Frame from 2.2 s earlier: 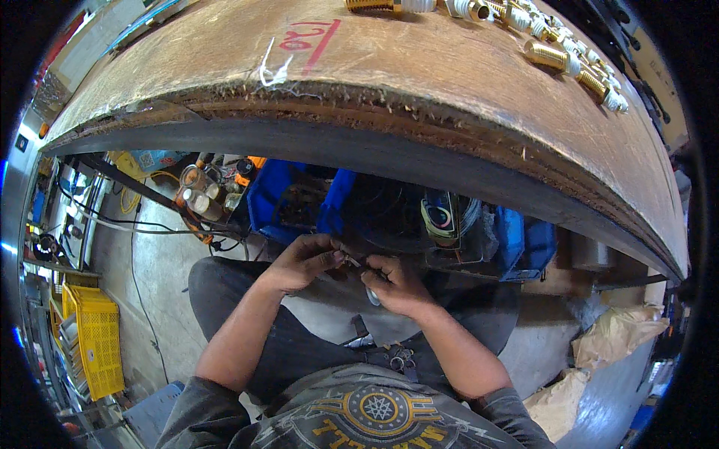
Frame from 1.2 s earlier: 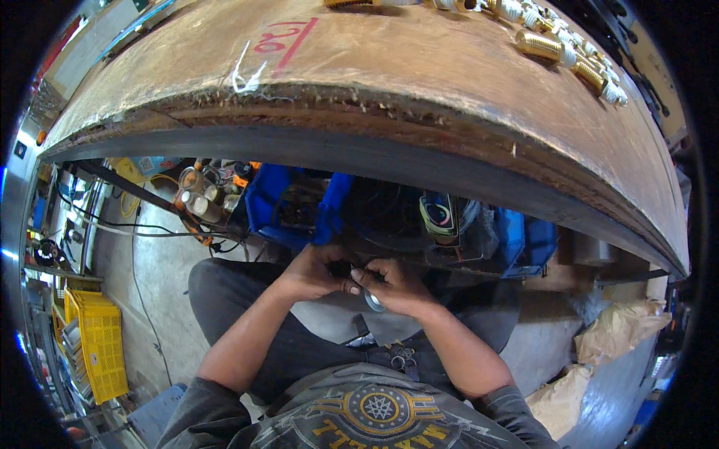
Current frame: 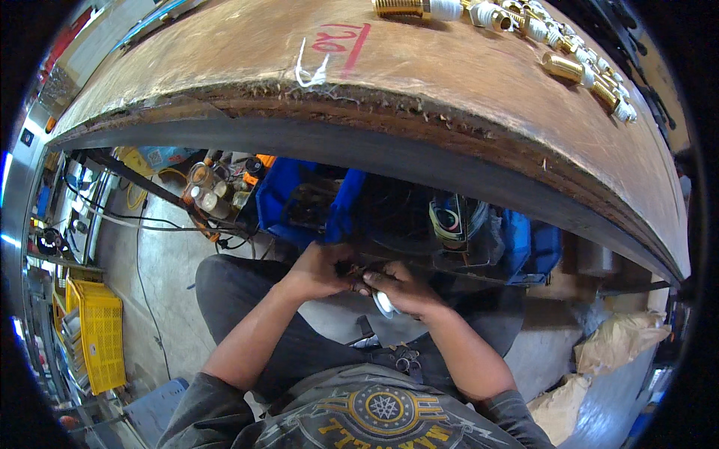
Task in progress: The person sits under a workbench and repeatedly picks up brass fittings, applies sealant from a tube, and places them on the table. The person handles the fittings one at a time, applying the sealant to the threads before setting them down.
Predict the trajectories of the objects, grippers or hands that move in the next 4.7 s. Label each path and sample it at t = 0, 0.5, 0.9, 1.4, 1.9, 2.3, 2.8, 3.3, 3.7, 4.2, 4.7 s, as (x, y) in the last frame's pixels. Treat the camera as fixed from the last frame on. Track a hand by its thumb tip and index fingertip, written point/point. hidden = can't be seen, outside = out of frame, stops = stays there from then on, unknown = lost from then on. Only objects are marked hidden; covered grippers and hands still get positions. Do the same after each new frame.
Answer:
roll of white thread seal tape: (384, 302) (380, 303) (384, 298) (383, 302) (384, 277) (385, 282) (380, 283) (385, 272) (389, 272) (387, 271) hidden
threaded brass fitting: (355, 271) (349, 274) (355, 266) (359, 279) (343, 240) (346, 246) (348, 235) (349, 236) (351, 237) (360, 247) (370, 257)
left hand: (362, 295)/(358, 260) (363, 296)/(366, 259) (365, 286)/(359, 253) (352, 273)/(353, 286) (335, 235)/(344, 248) (337, 241)/(341, 254) (344, 241)/(339, 237) (346, 246)/(340, 238) (348, 248)/(341, 240) (354, 265)/(345, 262) (361, 271)/(361, 262)
right hand: (363, 276)/(358, 280) (358, 274)/(354, 274) (364, 271)/(360, 263) (364, 288)/(362, 264) (368, 288)/(375, 264) (374, 297)/(378, 267) (363, 288)/(365, 260) (369, 271)/(371, 261) (370, 268)/(373, 265) (373, 269)/(371, 266) (380, 268)/(376, 258)

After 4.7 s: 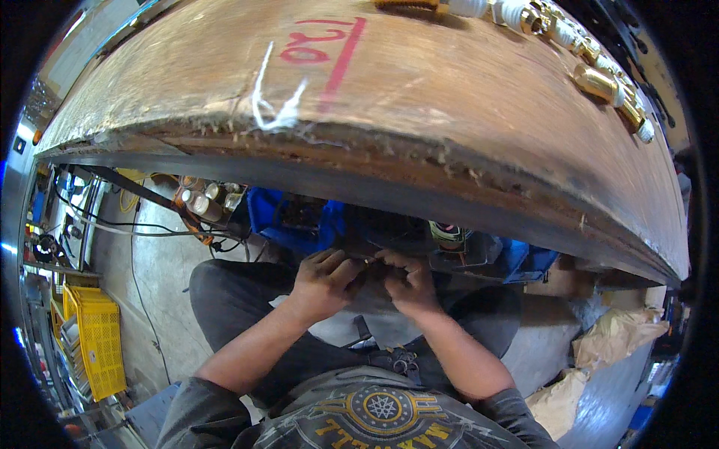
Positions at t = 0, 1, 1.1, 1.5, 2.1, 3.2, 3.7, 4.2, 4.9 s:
roll of white thread seal tape: hidden hidden hidden (384, 292) (378, 284) (388, 275) (380, 286) (383, 271) hidden
threaded brass fitting: (366, 262) (358, 295) (358, 296) (350, 278) (349, 253) hidden (358, 270) (356, 257) hidden
left hand: (357, 277)/(358, 268) (354, 289)/(360, 305) (351, 291)/(357, 304) (338, 272)/(346, 283) (342, 251)/(344, 258) (362, 277)/(356, 266) (354, 266)/(356, 281) (356, 260)/(353, 264) (359, 281)/(368, 268)
right hand: (376, 273)/(373, 263) (364, 303)/(372, 300) (363, 304)/(370, 300) (365, 293)/(374, 289) (361, 291)/(366, 275) (371, 267)/(369, 265) (364, 280)/(365, 264) (371, 277)/(367, 260) (369, 280)/(375, 266)

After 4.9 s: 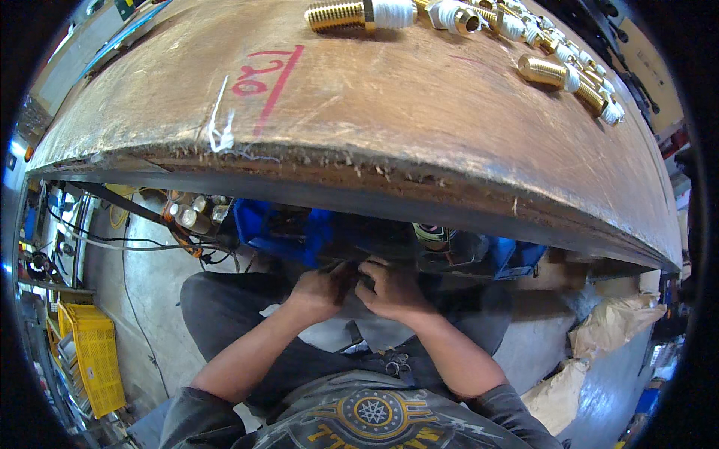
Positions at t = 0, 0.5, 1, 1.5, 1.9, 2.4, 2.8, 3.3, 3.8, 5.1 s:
threaded brass fitting: hidden hidden hidden hidden (108, 87) outside outside stops
left hand: (346, 285)/(355, 273) (338, 265)/(342, 256) (340, 258)/(337, 251) (318, 252)/(316, 243) (228, 137)/(163, 92) outside (277, 8)/outside (267, 15)/outside (298, 272)/(289, 251) (286, 197)/(280, 195)
right hand: (357, 284)/(362, 270) (346, 269)/(342, 254) (342, 257)/(344, 243) (332, 301)/(334, 299) (336, 300)/(336, 290) (334, 295)/(333, 286) (332, 292)/(329, 282) (334, 293)/(331, 283) (337, 295)/(334, 284) (341, 293)/(338, 283)

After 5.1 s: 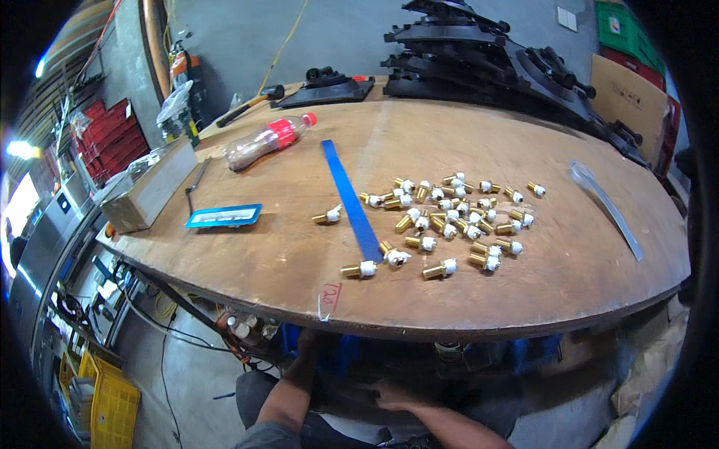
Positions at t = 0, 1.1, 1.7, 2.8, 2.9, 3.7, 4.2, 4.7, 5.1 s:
roll of white thread seal tape: hidden (398, 379) (397, 385) (388, 393) (388, 393) (390, 384) (390, 384) (385, 380) (383, 387)
left hand: (328, 323)/(323, 321) (377, 376)/(374, 372) (377, 387)/(377, 368) (377, 383)/(382, 379) (376, 382)/(381, 378) (372, 372)/(375, 367) (374, 376)/(380, 366) (365, 364)/(372, 362) (365, 365)/(371, 364)
right hand: (373, 399)/(371, 392) (390, 388)/(393, 358) (396, 397)/(387, 359) (388, 406)/(379, 366) (387, 405)/(379, 365) (384, 395)/(386, 363) (388, 394)/(383, 359) (383, 389)/(385, 358) (380, 382)/(374, 370)

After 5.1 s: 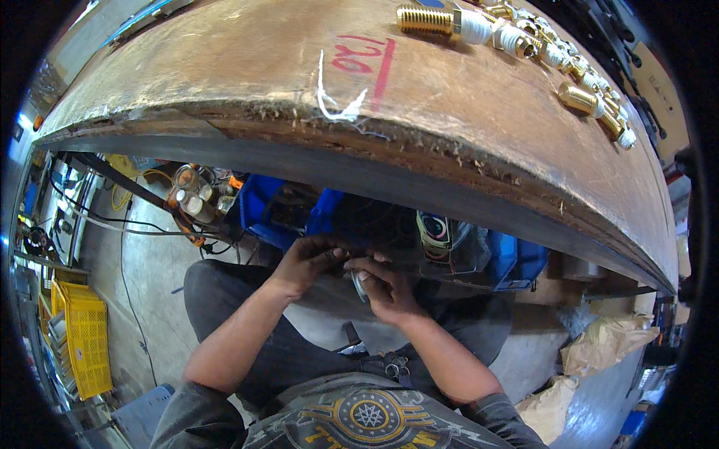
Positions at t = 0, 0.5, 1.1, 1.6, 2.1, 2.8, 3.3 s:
roll of white thread seal tape: (362, 284) (363, 274) (373, 276) (372, 277) (377, 283) (372, 286) (375, 275)
threaded brass fitting: (346, 254) (346, 255) (326, 255) (340, 250) (352, 256) (345, 256) (353, 262)
left hand: (341, 252)/(348, 251) (342, 254)/(350, 251) (321, 239)/(330, 240) (329, 242)/(337, 236) (347, 258)/(351, 255) (349, 261)/(349, 262) (349, 259)/(348, 261)
right hand: (358, 277)/(352, 259) (354, 277)/(359, 247) (366, 277)/(364, 249) (372, 280)/(364, 245) (369, 289)/(378, 241) (365, 290)/(365, 246) (364, 274)/(359, 253)

